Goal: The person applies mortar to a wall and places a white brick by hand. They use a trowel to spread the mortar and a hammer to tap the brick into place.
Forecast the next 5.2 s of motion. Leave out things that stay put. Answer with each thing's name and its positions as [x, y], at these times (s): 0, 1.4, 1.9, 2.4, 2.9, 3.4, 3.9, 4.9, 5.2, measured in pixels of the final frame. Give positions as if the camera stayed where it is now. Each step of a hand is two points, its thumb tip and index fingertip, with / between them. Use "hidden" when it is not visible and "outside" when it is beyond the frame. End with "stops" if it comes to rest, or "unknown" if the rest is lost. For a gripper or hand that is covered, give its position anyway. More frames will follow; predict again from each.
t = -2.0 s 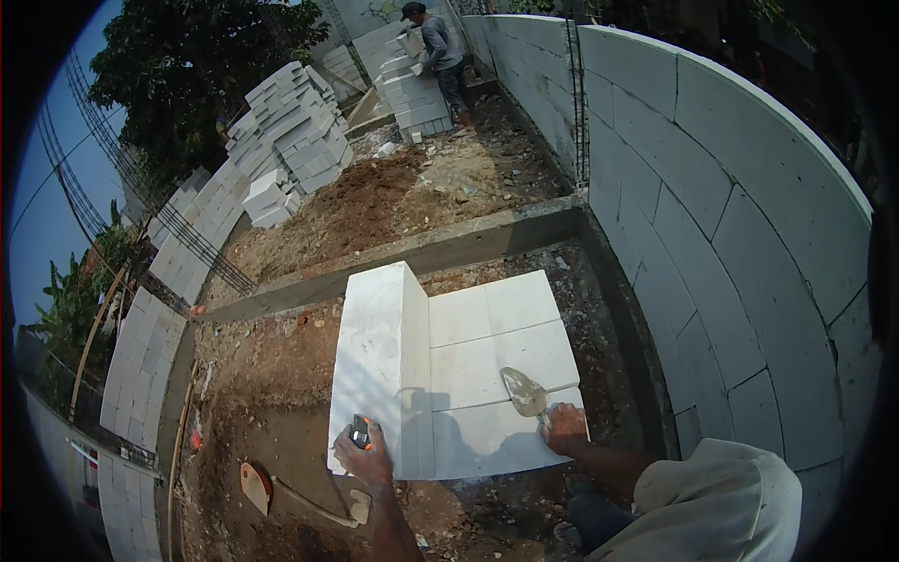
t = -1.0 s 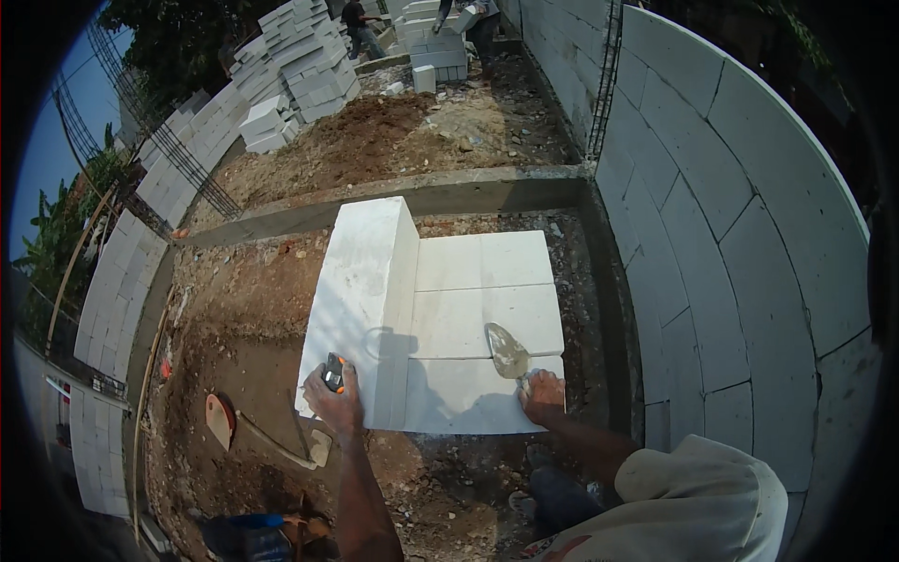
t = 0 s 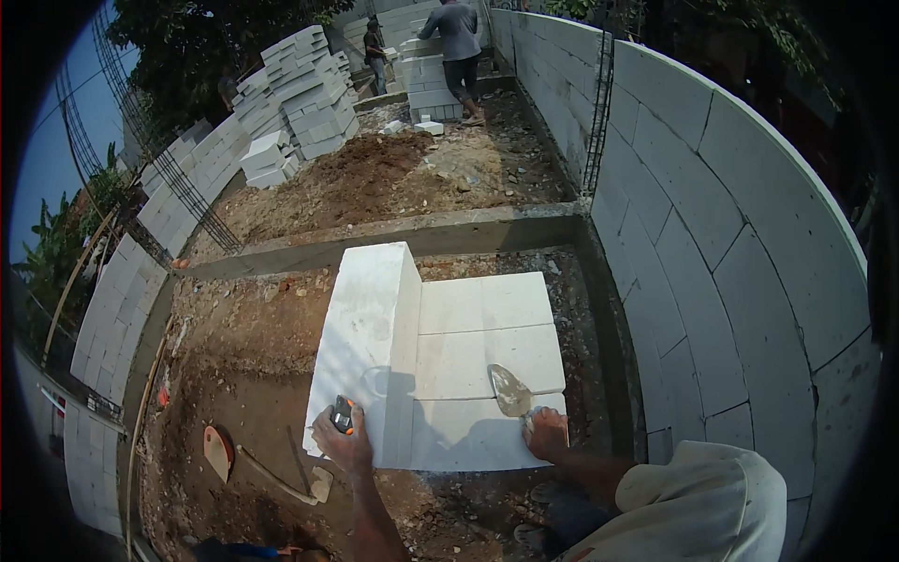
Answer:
metal trowel: [511, 393] [508, 398] [517, 384] [520, 375] outside outside outside hidden hidden
left hand: [356, 410]/[333, 409] [354, 413]/[330, 409] [421, 510]/[381, 518] outside outside outside outside unknown
right hand: [524, 432]/[535, 418] [522, 435]/[532, 425] [528, 416]/[540, 403] [522, 404]/[532, 402] outside outside outside unknown

